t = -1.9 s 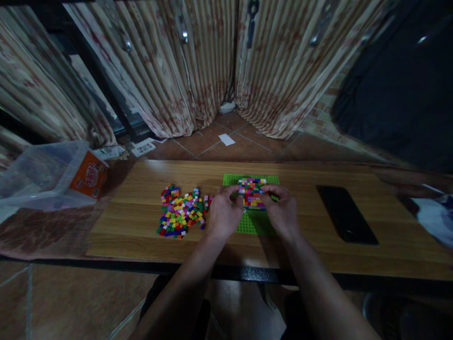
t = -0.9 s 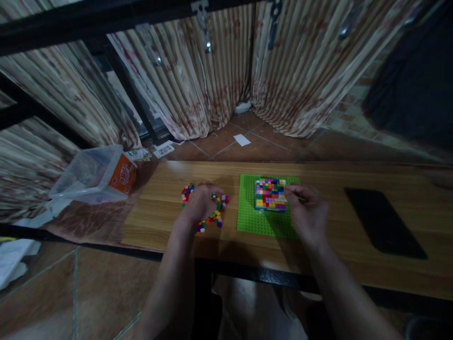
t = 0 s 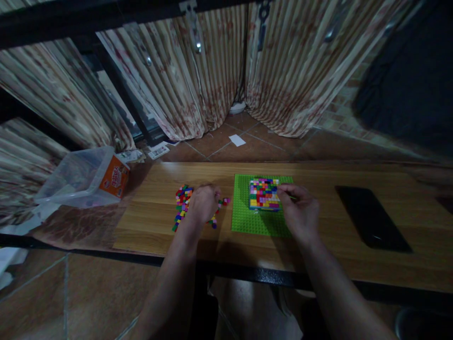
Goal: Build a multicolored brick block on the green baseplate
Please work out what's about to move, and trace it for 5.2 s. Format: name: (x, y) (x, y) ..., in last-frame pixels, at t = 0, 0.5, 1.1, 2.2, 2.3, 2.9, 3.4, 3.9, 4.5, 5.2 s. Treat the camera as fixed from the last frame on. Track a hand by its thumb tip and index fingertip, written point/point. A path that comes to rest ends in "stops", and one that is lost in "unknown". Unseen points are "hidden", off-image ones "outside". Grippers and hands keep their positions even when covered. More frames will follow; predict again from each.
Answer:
small magenta brick: (225, 200) (225, 200) (225, 200) (225, 200) (225, 200) (225, 200) (225, 200) (225, 200) (228, 201) (244, 196)
left hand: (216, 195)/(220, 198) (252, 196)/(258, 192) (262, 195)/(268, 196) (261, 195)/(264, 186) (261, 195)/(264, 186) (260, 196)/(262, 182) (261, 198)/(265, 182) (215, 199)/(228, 196) (226, 201)/(233, 202) (227, 199)/(234, 201)
right hand: (280, 191)/(277, 191) (280, 190)/(276, 190) (281, 190)/(276, 189) (271, 195)/(272, 182) (271, 195)/(272, 183) (270, 194)/(267, 187) (270, 193)/(268, 187) (278, 190)/(275, 187) stops

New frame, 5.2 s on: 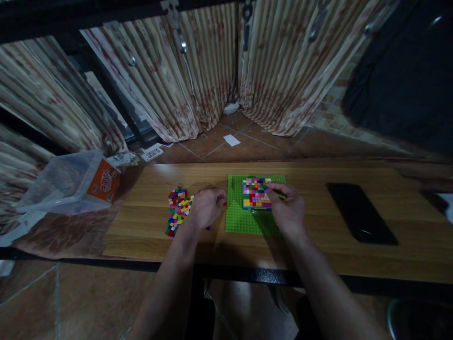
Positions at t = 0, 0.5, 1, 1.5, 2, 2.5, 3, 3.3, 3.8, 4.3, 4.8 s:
small magenta brick: (236, 197) (248, 193) (251, 193) hidden hidden hidden hidden hidden hidden hidden hidden
left hand: (220, 200)/(227, 202) (248, 195)/(253, 195) (251, 195)/(255, 194) (251, 195)/(254, 195) (250, 196)/(254, 197) (249, 197)/(254, 197) (240, 193)/(245, 193) (211, 198)/(219, 197) (221, 205)/(228, 208) (241, 194)/(248, 194) (249, 197)/(254, 193)
right hand: (269, 189)/(266, 187) (270, 189)/(265, 186) (270, 189)/(265, 187) (263, 192)/(263, 185) (260, 194)/(261, 185) (259, 194)/(260, 185) (261, 192)/(261, 186) (266, 190)/(265, 185) stops

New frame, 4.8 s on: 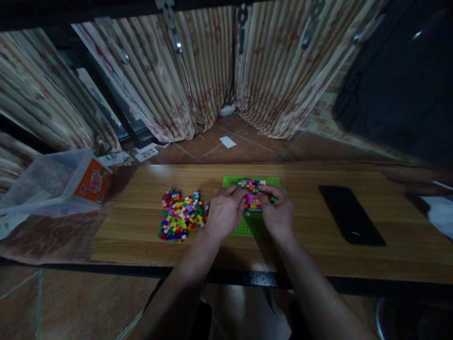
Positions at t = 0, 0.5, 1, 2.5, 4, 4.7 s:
left hand: (244, 199)/(249, 195) (245, 197)/(247, 193) (244, 197)/(247, 190) (243, 199)/(246, 192) (214, 201)/(219, 204) (241, 195)/(248, 195)
right hand: (261, 193)/(258, 189) (261, 193)/(258, 189) (261, 193)/(258, 189) (251, 195)/(253, 187) (261, 192)/(260, 186) (261, 192)/(259, 187)

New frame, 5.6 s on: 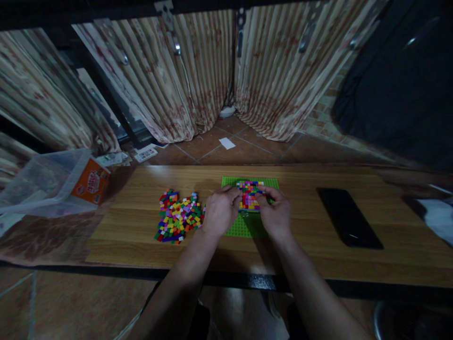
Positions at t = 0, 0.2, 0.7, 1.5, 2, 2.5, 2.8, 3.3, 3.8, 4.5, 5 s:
small lavender brick: hidden hidden hidden hidden hidden hidden hidden (231, 195) (236, 195) (239, 193) (239, 190)
left hand: (240, 197)/(243, 199) (239, 198)/(243, 195) (237, 199)/(240, 193) (236, 201)/(242, 194) (193, 190)/(199, 182) (189, 197)/(197, 194) (189, 196)/(194, 195) (227, 197)/(232, 196) (235, 198)/(238, 196) (241, 196)/(238, 192) (245, 194)/(238, 192)
right hand: (259, 193)/(257, 188) (257, 194)/(256, 188) (247, 195)/(254, 186) (246, 196)/(253, 187) (253, 194)/(257, 186) (255, 194)/(257, 188) (256, 194)/(257, 188) (263, 190)/(262, 187) (262, 191)/(259, 189) stops

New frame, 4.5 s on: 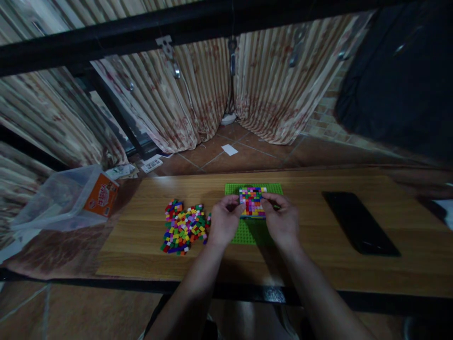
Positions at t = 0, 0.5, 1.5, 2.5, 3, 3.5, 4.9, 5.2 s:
left hand: (245, 204)/(241, 200) (249, 202)/(241, 200) (184, 191)/(183, 190) (232, 208)/(234, 204) (239, 213)/(244, 209) stops
right hand: (264, 199)/(261, 197) (264, 201)/(260, 199) (212, 225)/(204, 222) (255, 207)/(249, 204) (244, 206)/(241, 204) (247, 209)/(242, 206) (248, 202)/(245, 201) (249, 207)/(246, 202)

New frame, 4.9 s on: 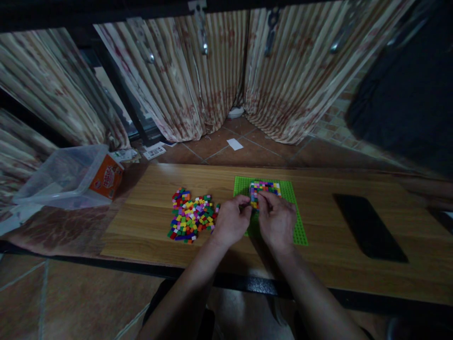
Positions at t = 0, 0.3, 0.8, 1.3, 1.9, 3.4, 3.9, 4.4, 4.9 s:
left hand: (248, 208)/(255, 203) (249, 208)/(255, 203) (249, 209)/(254, 203) (248, 207)/(251, 197) (251, 210)/(256, 201) (189, 196)/(200, 196) (210, 199)/(220, 199) (170, 189)/(177, 183) (181, 190)/(187, 188)
right hand: (261, 196)/(256, 195) (261, 201)/(257, 196) (257, 199)/(257, 199) (267, 207)/(258, 202) (264, 206)/(256, 201) (249, 211)/(243, 206) (242, 212)/(236, 209) (187, 247)/(182, 240) (172, 235)/(165, 230)

